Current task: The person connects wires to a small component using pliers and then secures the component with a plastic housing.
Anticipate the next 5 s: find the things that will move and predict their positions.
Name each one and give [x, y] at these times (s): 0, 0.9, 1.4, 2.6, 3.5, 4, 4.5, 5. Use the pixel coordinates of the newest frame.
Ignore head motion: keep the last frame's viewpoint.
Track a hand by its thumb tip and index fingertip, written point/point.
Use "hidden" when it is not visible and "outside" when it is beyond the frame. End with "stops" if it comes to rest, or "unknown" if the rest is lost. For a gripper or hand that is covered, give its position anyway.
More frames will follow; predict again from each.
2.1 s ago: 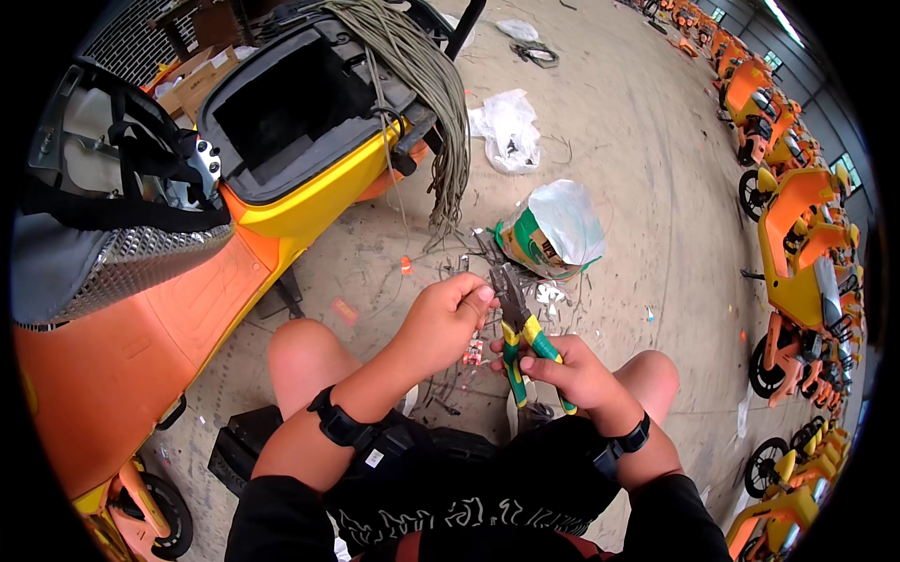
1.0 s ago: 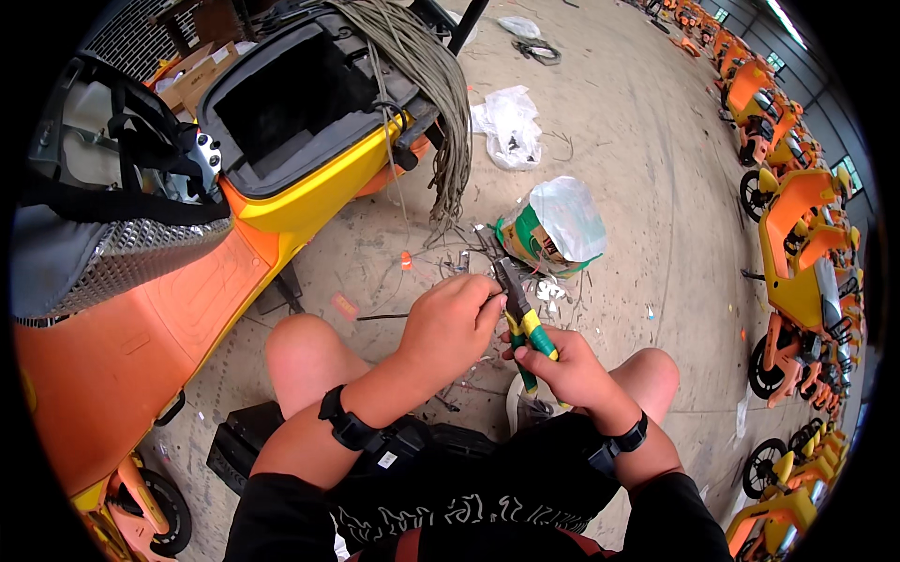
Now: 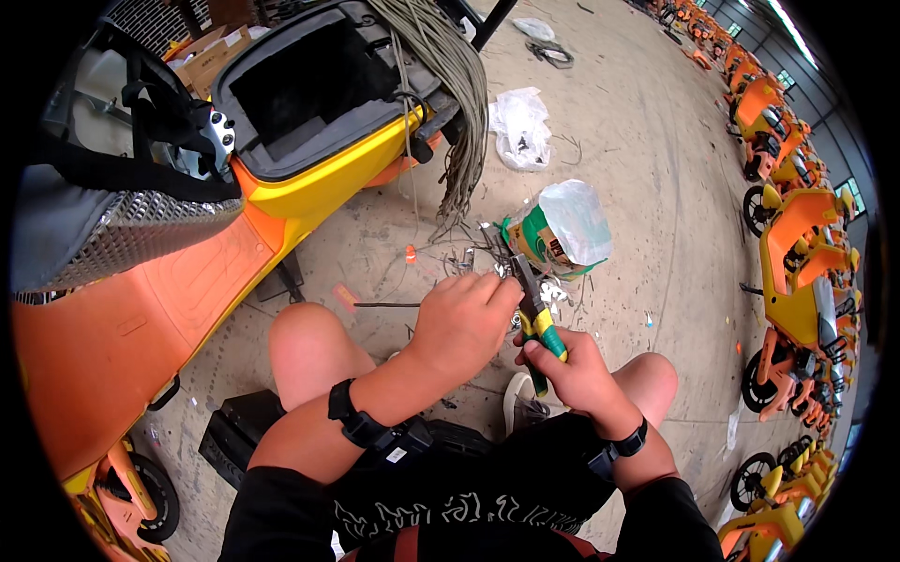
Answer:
short black wire: [405, 305] [416, 312] [474, 379] hidden [399, 320] [467, 386] [398, 318] [458, 373]
left hand: [509, 302]/[508, 291] [512, 298]/[499, 300] [509, 296]/[513, 314] [502, 295]/[496, 311] [506, 303]/[498, 297] [504, 290]/[513, 308] [506, 295]/[497, 294] [495, 281]/[505, 305]
right hand: [528, 346]/[519, 346] [529, 347]/[535, 356] [526, 339]/[531, 324] [519, 351]/[525, 348] [522, 353]/[532, 360] [524, 335]/[524, 324] [516, 348]/[513, 337] [517, 352]/[508, 340]

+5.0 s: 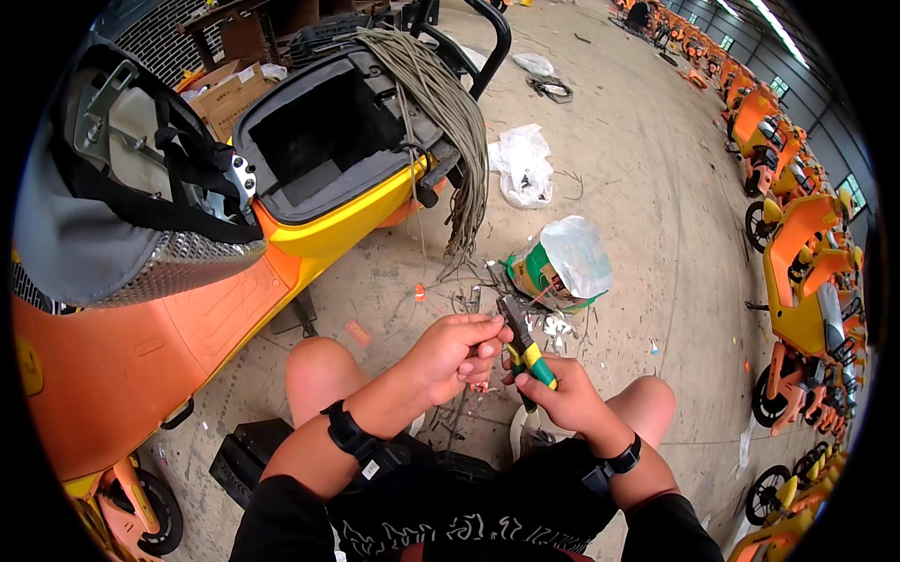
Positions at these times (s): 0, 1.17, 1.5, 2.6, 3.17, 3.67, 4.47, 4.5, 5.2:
short black wire: [463, 400] [409, 349] hidden hidden hidden [408, 351] [408, 343] stops
left hand: [495, 316]/[505, 338] [508, 331]/[496, 328] [507, 332]/[498, 341] [508, 335]/[501, 343] [507, 323]/[509, 334] [505, 331]/[495, 328] [507, 332]/[506, 343] [505, 331]/[507, 344] [504, 339]/[493, 332]
right hand: [518, 381]/[510, 371] [520, 379]/[516, 374] [520, 380]/[524, 377] [527, 381]/[529, 375] [523, 374]/[527, 370] [520, 382]/[512, 370] [524, 381]/[523, 371] [524, 380]/[523, 370] [525, 384]/[526, 383]

